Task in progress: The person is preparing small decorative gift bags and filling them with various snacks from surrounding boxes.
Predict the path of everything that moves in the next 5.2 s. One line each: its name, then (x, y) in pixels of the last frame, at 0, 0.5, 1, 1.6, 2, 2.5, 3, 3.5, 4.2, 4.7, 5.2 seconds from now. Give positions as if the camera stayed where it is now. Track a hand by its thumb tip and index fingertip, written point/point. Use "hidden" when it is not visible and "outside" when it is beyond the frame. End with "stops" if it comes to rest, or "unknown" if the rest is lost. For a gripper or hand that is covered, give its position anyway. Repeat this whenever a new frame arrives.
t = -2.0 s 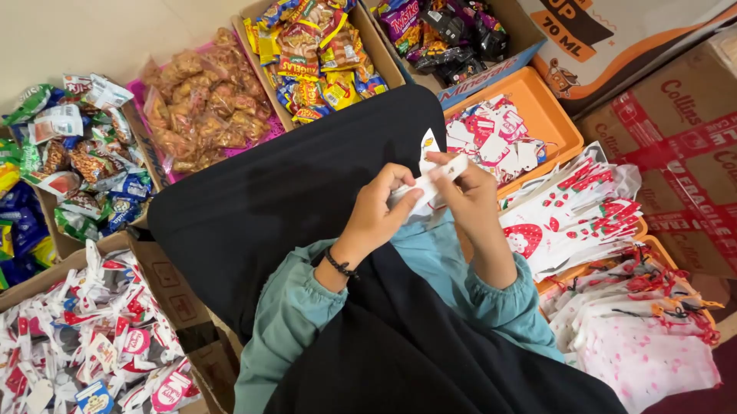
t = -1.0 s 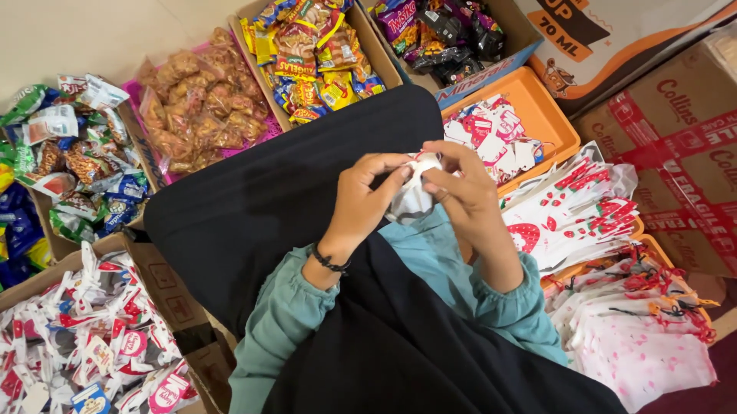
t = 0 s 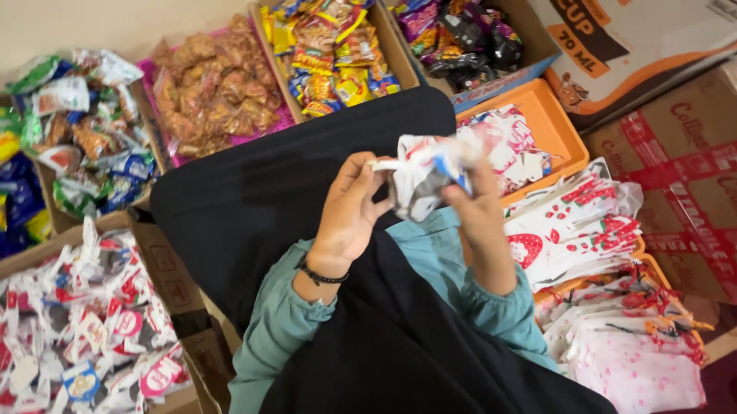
white patterned gift bag with blue tag: (421, 179) (288, 210) (71, 372) (156, 371) (139, 338) hidden hidden hidden hidden hidden hidden
white strawberry-print gift bag: (550, 239) (550, 239) (550, 239) (550, 239) (550, 239) (550, 239) (550, 239) (550, 239) (567, 231) (612, 227) (615, 85)
left hand: (368, 162)/(375, 161) (308, 210)/(258, 181) outside/(39, 387) (147, 378)/(123, 382) (188, 351)/(133, 358) (219, 268)/(163, 261) (303, 164)/(271, 148) (288, 160)/(264, 147) (287, 158)/(264, 148) (284, 159)/(261, 146) (354, 161)/(346, 144)
right hand: (442, 190)/(455, 154) (312, 257)/(306, 197) (373, 174)/(369, 154) (377, 163)/(373, 148) (378, 160)/(372, 147) (412, 166)/(433, 132) (526, 169)/(554, 156) (581, 228)/(603, 233) (588, 237)/(590, 243) (631, 209)/(625, 216) (563, 143)/(593, 125)

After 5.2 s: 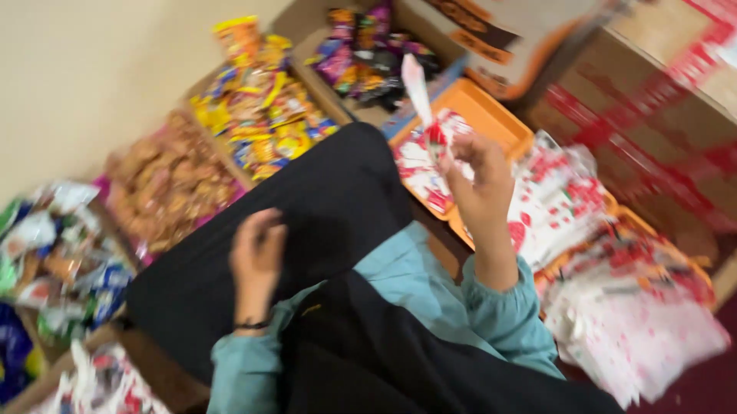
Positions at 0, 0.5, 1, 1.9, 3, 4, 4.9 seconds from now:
white strawberry-print gift bag: (426, 117) (256, 246) (240, 253) (208, 210) (124, 200) (112, 223) (123, 216)
left hand: (281, 228)/(272, 214) (293, 220)/(272, 206) (280, 224)/(263, 215) (226, 206)/(231, 207) (169, 195)/(139, 184) (131, 238)/(85, 223) (154, 231)/(103, 224)
right hand: (440, 162)/(457, 139) (293, 263)/(277, 268) (287, 281)/(277, 265) (258, 187)/(262, 197) (178, 198)/(176, 189) (229, 173)/(212, 170) (249, 200)/(250, 193)

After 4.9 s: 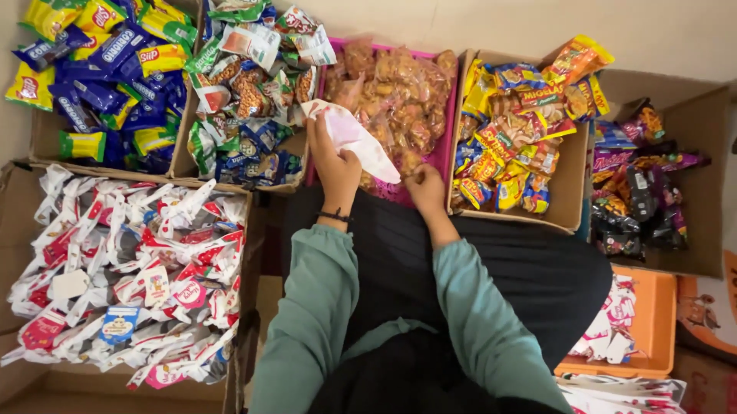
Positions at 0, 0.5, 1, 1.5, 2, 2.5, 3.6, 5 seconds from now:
white strawberry-print gift bag: (355, 140) (409, 190) (400, 168) (420, 204) (417, 183) (410, 177) (407, 198) (363, 212)
brown snack in clear wrapper: (410, 168) (411, 177) (425, 190) (426, 190) (407, 187) (395, 180) hidden hidden
left hand: (340, 151)/(320, 112) (393, 194)/(398, 146) (409, 210)/(429, 160) (400, 214)/(426, 169) (283, 126)/(288, 119) (276, 148)/(272, 148) (327, 220)/(356, 234) (342, 239)/(351, 229)
right hand: (409, 181)/(415, 175) (434, 173)/(424, 162) (421, 213)/(412, 208) (428, 196)/(468, 168) (472, 162)/(460, 170) (460, 162)/(447, 173) (431, 179)/(419, 188) (370, 211)/(355, 229)

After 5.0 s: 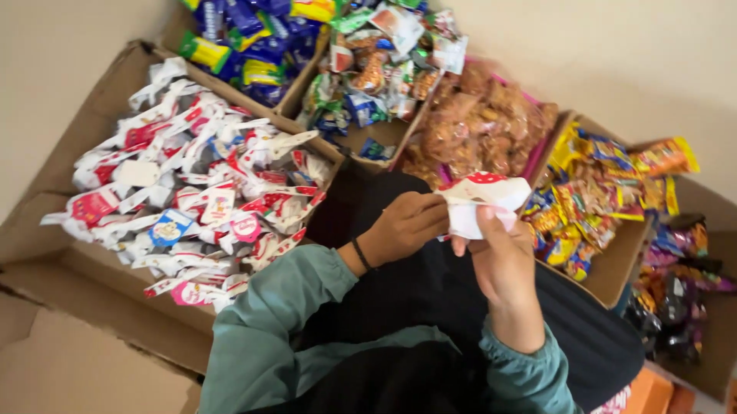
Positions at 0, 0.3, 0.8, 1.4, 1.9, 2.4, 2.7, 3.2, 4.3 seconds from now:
white strawberry-print gift bag: (484, 205) (468, 200) (440, 200) (448, 200) (507, 239) (572, 319) (595, 387) outside outside
blue Pilus snack packet: hidden (437, 216) (427, 202) (434, 199) (476, 262) (527, 340) (564, 396) outside outside
yellow-green Siip snack packet: hidden hidden (264, 77) (299, 73) (493, 258) (538, 317) (545, 360) outside outside
left hand: (448, 222)/(454, 218) (418, 230)/(439, 222) (246, 64)/(218, 47) (301, 96)/(280, 65) (483, 275)/(505, 250) (544, 330)/(561, 311) outside outside/(542, 357) outside/(578, 376)
right hand: (492, 206)/(468, 217) (504, 200)/(484, 205) (507, 190)/(490, 189) (524, 188)/(513, 192) (558, 248)/(535, 254) (609, 325)/(578, 325) (666, 390)/(638, 378) outside outside

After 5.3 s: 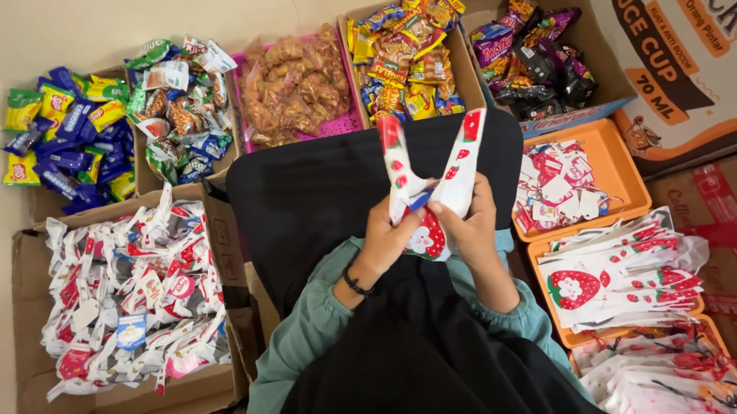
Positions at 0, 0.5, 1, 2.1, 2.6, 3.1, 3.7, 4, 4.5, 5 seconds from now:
white strawberry-print gift bag: (428, 219) (448, 219) (473, 218) (509, 222) (505, 219) (495, 216) (469, 203) (453, 209) (449, 214) (456, 218)
small pink gift tag: hidden hidden hidden hidden hidden hidden (584, 201) (586, 178) (541, 173) (521, 168)
left hand: (433, 210)/(432, 207) (451, 211)/(444, 203) (471, 200)/(468, 198) (515, 223)/(514, 179) (489, 197)/(499, 192) (482, 197)/(491, 195) (458, 183)/(466, 178) (445, 188)/(454, 182) (443, 202)/(456, 192) (439, 208)/(455, 197)
right hand: (426, 205)/(452, 174) (456, 205)/(474, 187) (500, 193)/(516, 177) (559, 188)/(539, 194) (561, 177)/(564, 175) (541, 199)/(539, 200) (589, 192)/(592, 189) (607, 168)/(614, 158) (552, 161)/(565, 136) (532, 159)/(527, 156)

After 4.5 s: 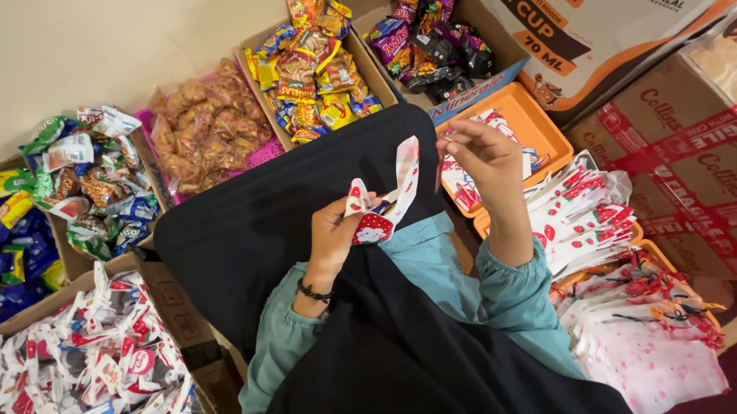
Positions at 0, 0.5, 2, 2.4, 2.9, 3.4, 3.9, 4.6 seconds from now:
white strawberry-print gift bag: (374, 221) (378, 224) (372, 211) (380, 210) (409, 208) (395, 210) (397, 214) (395, 221)
small pink gift tag: (441, 161) (417, 164) (402, 187) (409, 196) (418, 195) (401, 186) (400, 179) hidden
left hand: (365, 211)/(374, 198) (365, 217)/(376, 203) (411, 188)/(404, 185) (399, 186)/(408, 172) (418, 210)/(415, 190) (377, 201)/(380, 182) (379, 199)/(384, 187) (387, 207)/(397, 207)
right hand: (447, 147)/(450, 122) (424, 153)/(418, 151) (399, 188)/(403, 181) (411, 185)/(409, 178) (428, 181)/(431, 175) (454, 165)/(467, 152) (411, 171)/(423, 147) (392, 192)/(391, 163)

